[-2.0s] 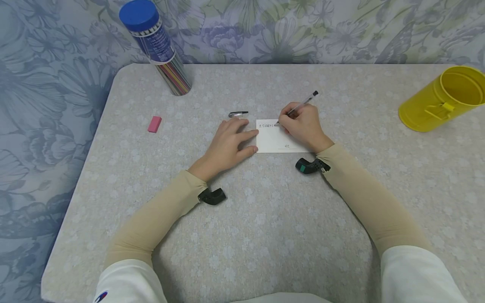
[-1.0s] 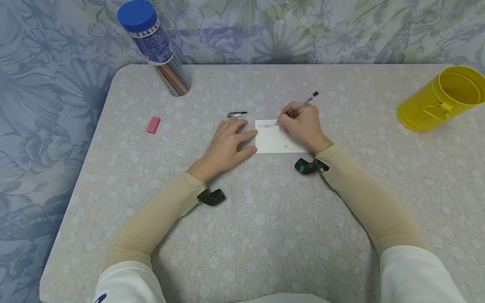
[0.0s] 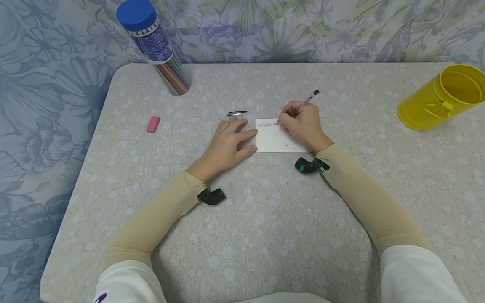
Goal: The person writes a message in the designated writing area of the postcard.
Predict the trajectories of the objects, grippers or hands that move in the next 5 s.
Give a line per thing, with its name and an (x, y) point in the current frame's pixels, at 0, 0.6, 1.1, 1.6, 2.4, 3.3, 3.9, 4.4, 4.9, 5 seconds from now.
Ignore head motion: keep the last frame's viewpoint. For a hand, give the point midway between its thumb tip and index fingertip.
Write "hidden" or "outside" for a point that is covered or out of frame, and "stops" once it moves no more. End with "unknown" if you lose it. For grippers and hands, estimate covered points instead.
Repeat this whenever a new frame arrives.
clear ballpoint pen with black end: (298, 107) (297, 106) (299, 105) (299, 105) (299, 105) (299, 105) (299, 105) (304, 103) stops

